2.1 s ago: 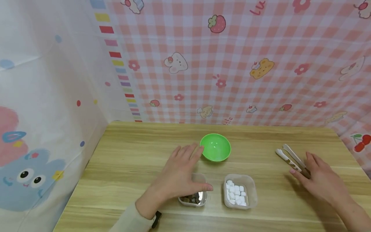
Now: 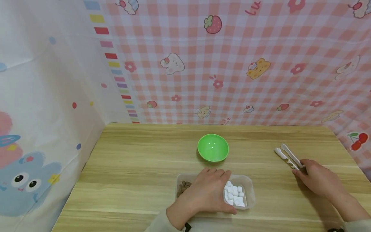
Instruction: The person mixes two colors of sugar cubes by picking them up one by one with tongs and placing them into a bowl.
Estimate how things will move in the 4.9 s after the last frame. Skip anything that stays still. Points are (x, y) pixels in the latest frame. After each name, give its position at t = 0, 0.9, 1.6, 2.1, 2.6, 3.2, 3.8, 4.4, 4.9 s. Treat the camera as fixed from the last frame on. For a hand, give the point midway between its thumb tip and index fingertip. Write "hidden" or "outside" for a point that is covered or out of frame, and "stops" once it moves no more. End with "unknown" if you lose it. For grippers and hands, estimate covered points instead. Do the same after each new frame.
white tongs: (292, 159) (299, 157) (299, 158) (298, 159) (292, 165) (284, 172) (267, 182) (255, 190) (251, 194)
right hand: (290, 165) (298, 161) (299, 161) (296, 162) (290, 166) (283, 173) (266, 181) (255, 187) (256, 190)

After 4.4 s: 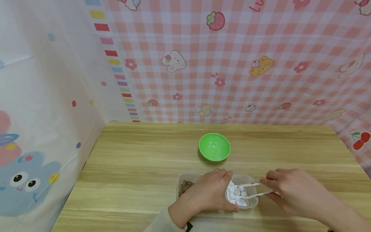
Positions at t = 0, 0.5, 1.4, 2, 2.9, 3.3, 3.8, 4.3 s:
white tongs: (257, 189) (254, 193) (255, 190) (260, 177) (239, 148) (235, 151) (236, 153) (245, 148)
white sugar cube: hidden hidden (239, 194) (238, 179) (220, 145) (217, 149) (212, 148) (212, 148)
right hand: (258, 186) (258, 189) (259, 188) (265, 175) (240, 150) (237, 153) (236, 154) (245, 150)

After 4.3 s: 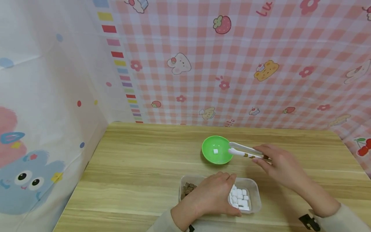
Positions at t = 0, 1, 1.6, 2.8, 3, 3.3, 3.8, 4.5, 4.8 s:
white tongs: (248, 152) (263, 166) (265, 182) (253, 191) (252, 191) (251, 191) (251, 191) (257, 188) (262, 184)
right hand: (248, 153) (261, 167) (264, 181) (259, 192) (259, 191) (260, 191) (260, 191) (262, 189) (266, 185)

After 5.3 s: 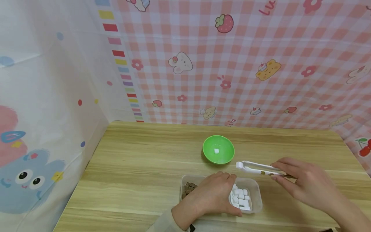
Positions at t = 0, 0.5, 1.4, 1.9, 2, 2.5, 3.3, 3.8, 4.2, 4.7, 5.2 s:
white tongs: (264, 169) (251, 157) (242, 159) (253, 159) (255, 160) (267, 168) (264, 182) (257, 187) (254, 189) (253, 189) (252, 191)
white sugar cube: (239, 165) (228, 152) (216, 152) stops
right hand: (267, 170) (250, 158) (242, 159) (252, 161) (255, 161) (264, 169) (264, 181) (256, 185) (256, 187) (257, 188) (258, 190)

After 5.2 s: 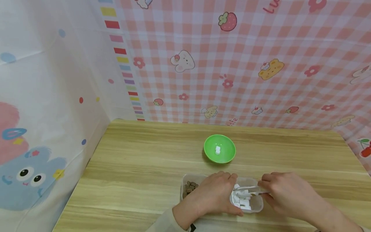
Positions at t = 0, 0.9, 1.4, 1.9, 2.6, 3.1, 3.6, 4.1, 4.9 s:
white tongs: (253, 191) (261, 184) (258, 165) (246, 156) (246, 158) (255, 158) (265, 168) (267, 182) (256, 187)
white sugar cube: hidden (237, 186) (235, 162) (225, 153) (220, 154) stops
right hand: (260, 190) (263, 184) (262, 167) (247, 158) (248, 159) (254, 159) (261, 168) (266, 181) (258, 183)

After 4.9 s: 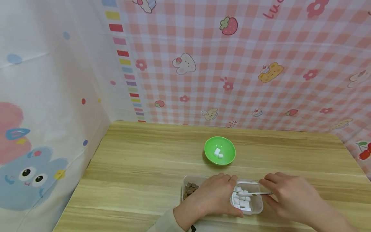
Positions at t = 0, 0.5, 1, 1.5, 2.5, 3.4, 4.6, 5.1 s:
white tongs: (256, 188) (253, 190) (252, 188) (256, 189) (259, 174) (244, 154) (260, 161) (269, 175)
white sugar cube: (238, 189) (238, 189) (238, 190) (238, 189) (237, 170) (226, 150) (218, 157) (218, 157)
right hand: (258, 184) (258, 188) (259, 189) (257, 186) (262, 177) (245, 157) (258, 163) (267, 176)

